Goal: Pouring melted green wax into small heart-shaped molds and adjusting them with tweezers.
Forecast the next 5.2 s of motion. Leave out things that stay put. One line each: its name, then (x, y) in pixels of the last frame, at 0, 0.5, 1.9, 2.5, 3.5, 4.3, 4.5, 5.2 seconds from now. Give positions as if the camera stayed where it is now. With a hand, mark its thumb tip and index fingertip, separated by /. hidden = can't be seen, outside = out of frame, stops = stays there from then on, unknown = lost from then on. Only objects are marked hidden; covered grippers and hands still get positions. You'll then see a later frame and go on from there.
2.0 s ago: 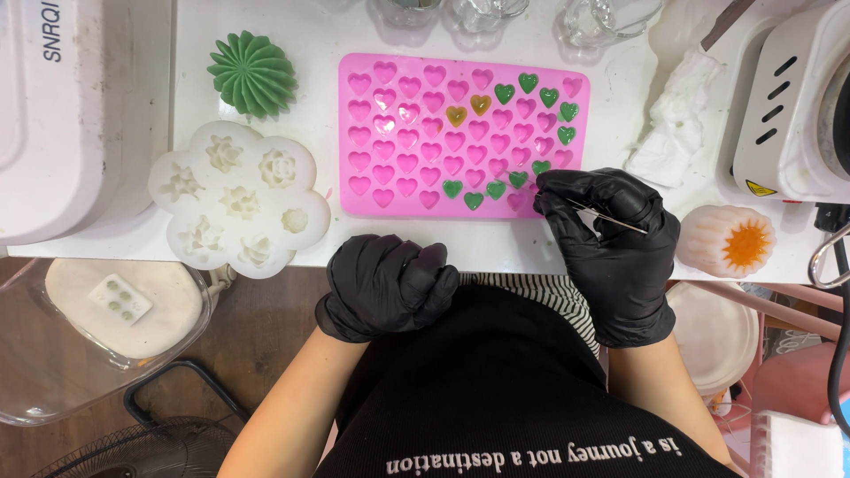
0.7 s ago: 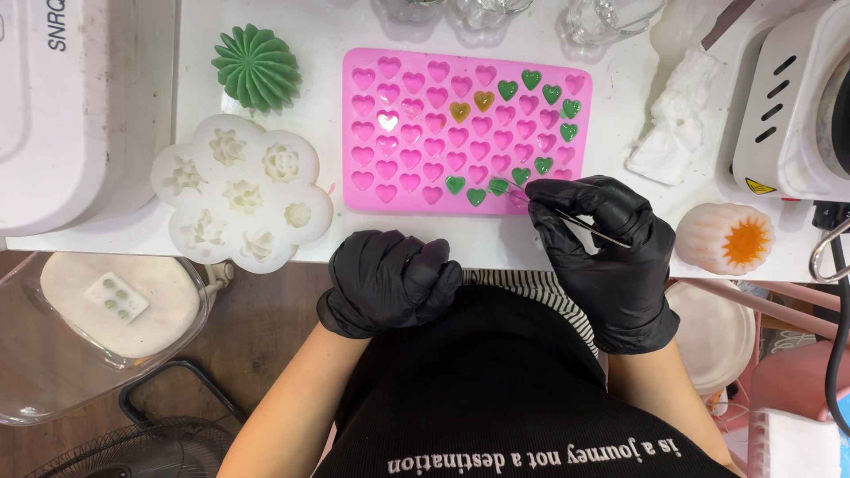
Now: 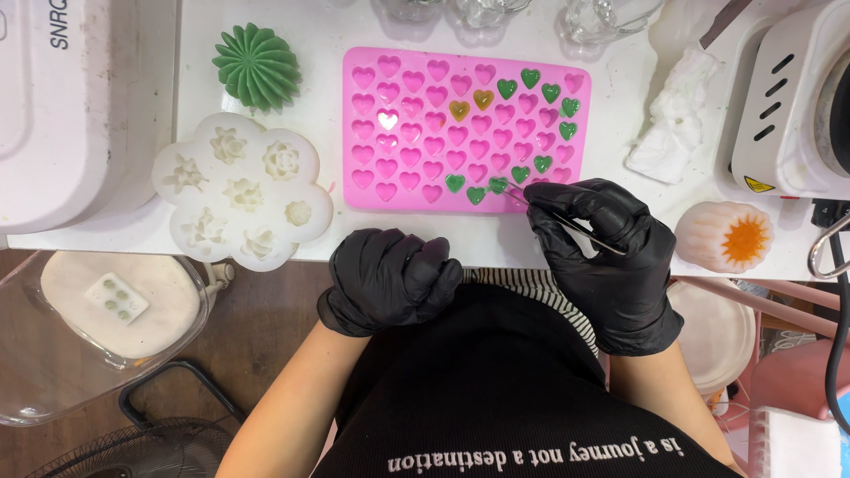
curved metal tweezers: (564, 220) (560, 215) (549, 229) (549, 218) (540, 209) (645, 178) (627, 168) (621, 163)
right hand: (537, 213)/(540, 189) (537, 210)/(541, 188) (524, 218)/(530, 197) (526, 212)/(529, 184) (518, 202)/(525, 187) (618, 170)/(638, 154) (601, 157)/(625, 145) (597, 147)/(613, 131)

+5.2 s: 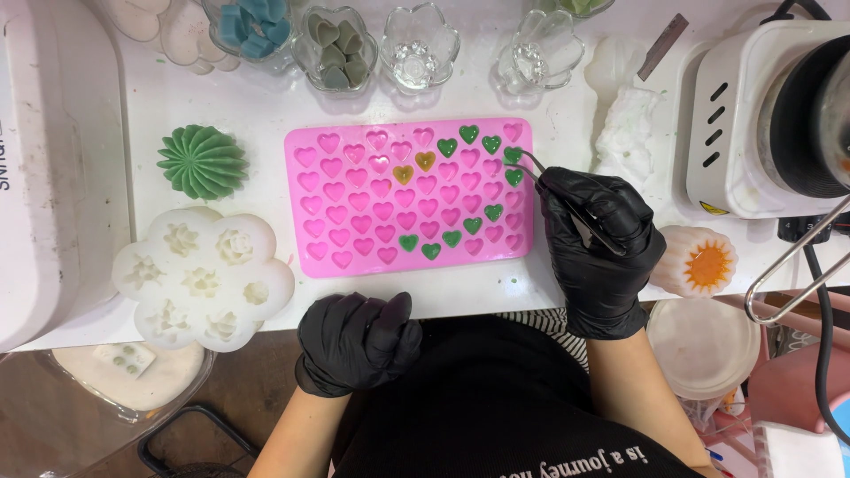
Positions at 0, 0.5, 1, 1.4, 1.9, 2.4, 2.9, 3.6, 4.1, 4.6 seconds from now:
curved metal tweezers: (571, 206) (578, 202) (570, 215) (577, 218) (568, 213) (564, 197) (565, 220) (568, 218) (554, 262) (509, 267)
left hand: (412, 317)/(403, 297) (411, 316)/(403, 297) (476, 234)/(497, 167) (486, 216)/(509, 151) (457, 218)/(479, 141) (353, 294)/(358, 249) (345, 322)/(346, 296) (345, 321)/(344, 297) (344, 313)/(347, 296) (348, 315)/(355, 300)
right hand: (548, 189)/(559, 177) (556, 186)/(568, 177) (552, 201)/(569, 195) (558, 202)/(578, 199) (545, 202)/(570, 194) (543, 186)/(560, 174) (543, 204)/(568, 198) (546, 202)/(565, 202) (524, 247)/(532, 240) (488, 258)/(487, 239)

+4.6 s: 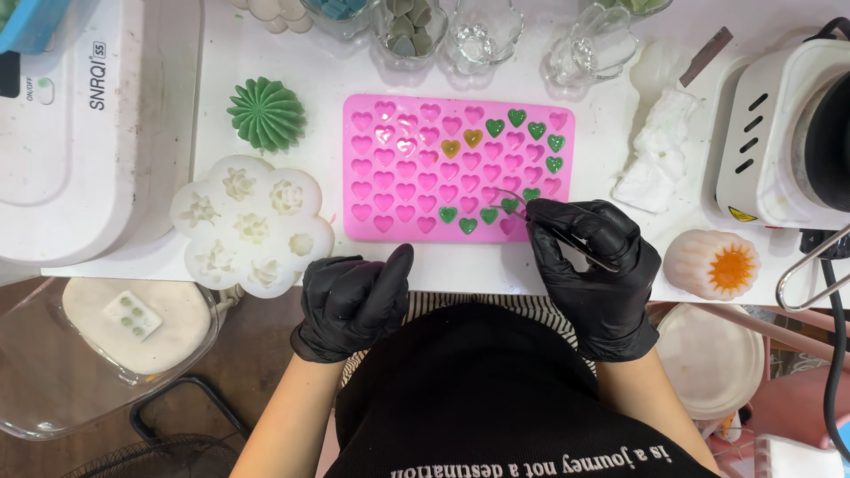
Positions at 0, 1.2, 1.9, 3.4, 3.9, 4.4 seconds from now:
curved metal tweezers: (558, 232) (561, 233) (538, 233) (601, 359) outside outside
right hand: (536, 225)/(542, 203) (533, 221)/(540, 207) (516, 224)/(536, 214) (595, 366)/(593, 327) outside outside

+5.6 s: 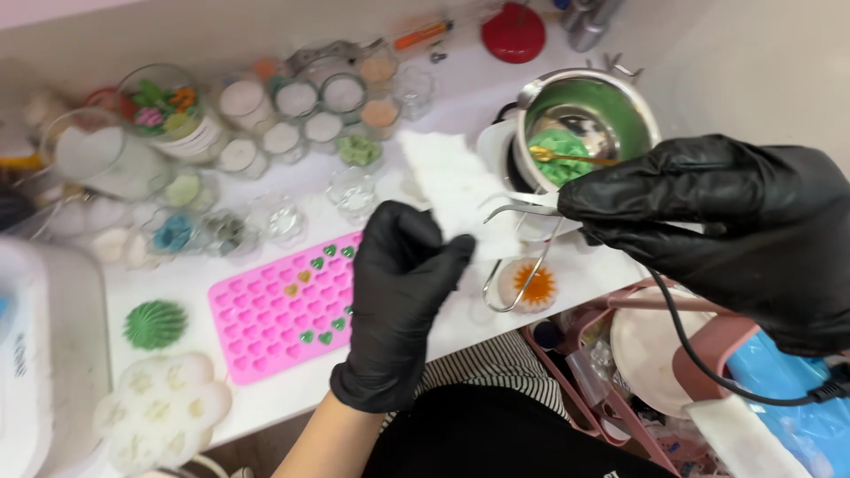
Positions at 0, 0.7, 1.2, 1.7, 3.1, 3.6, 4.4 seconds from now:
curved metal tweezers: (564, 210) (542, 216) (616, 164) hidden hidden hidden hidden
white cotton wipe: (456, 190) (466, 175) (427, 190) (433, 190) (414, 206) stops
long gold spoon: (584, 159) (584, 159) (584, 159) (584, 159) (584, 159) (629, 151) (721, 128)
left hand: (466, 244)/(430, 245) (455, 241)/(429, 218) (419, 229)/(386, 200) (454, 244)/(444, 201) (517, 247)/(553, 247) (518, 255)/(554, 259) (515, 267)/(544, 270)
right hand: (615, 233)/(594, 188) (585, 235)/(563, 200) (775, 204)/(731, 196) outside/(841, 331) (631, 221)/(637, 222) (696, 182)/(711, 151) (761, 102)/(730, 112)

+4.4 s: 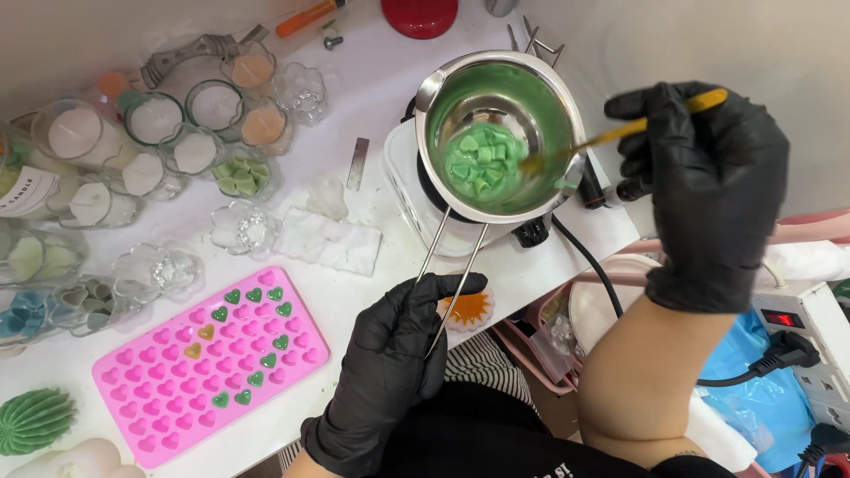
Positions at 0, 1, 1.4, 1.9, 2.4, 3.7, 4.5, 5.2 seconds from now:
long gold spoon: (622, 131) (520, 146) stops
left hand: (436, 294)/(471, 290) (365, 310)/(406, 287) (170, 420)/(149, 400) outside/(118, 477) (245, 441)/(209, 430) (245, 414)/(156, 422) (200, 437)/(167, 416) (168, 375)/(163, 363)
right hand: (665, 91)/(637, 102) (660, 125)/(648, 99) (569, 221)/(575, 221) (562, 167)/(559, 175) (608, 215)/(593, 219) (353, 297)/(367, 301) (367, 289)/(369, 292) (368, 286)/(367, 288)

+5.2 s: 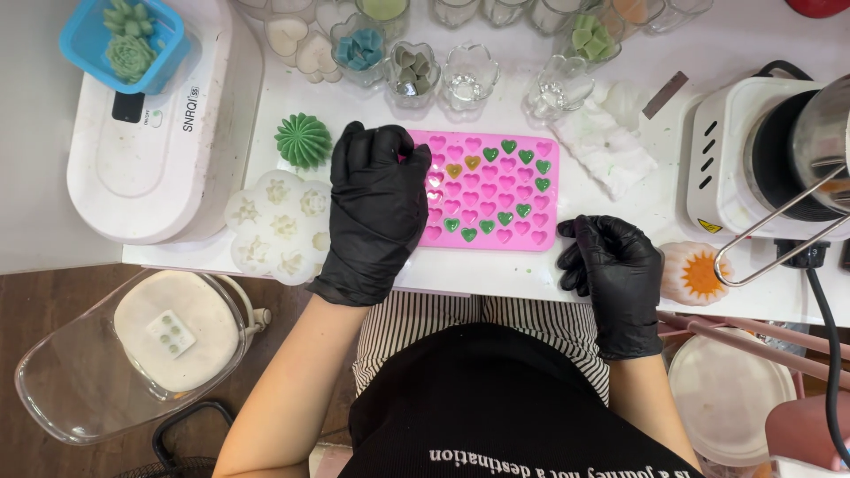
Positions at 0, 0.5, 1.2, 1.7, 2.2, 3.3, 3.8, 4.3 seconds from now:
small round silicone mold with orange wax: (695, 274) (695, 274) (695, 274) (695, 274) (695, 274) (663, 306) (653, 318) (658, 328)
left hand: (417, 166)/(421, 154) (372, 358)/(355, 350) outside/(334, 419) outside/(390, 418) (248, 472)/(350, 454) (639, 345)/(666, 257) (619, 331)/(653, 268) (623, 335)/(661, 280)
right hand: (579, 226)/(569, 228) (594, 226)/(583, 234) (612, 249)/(590, 265) (683, 313)/(565, 304) (692, 323)/(561, 323) (640, 350)/(689, 290) (631, 354)/(675, 298) (638, 357)/(671, 305)

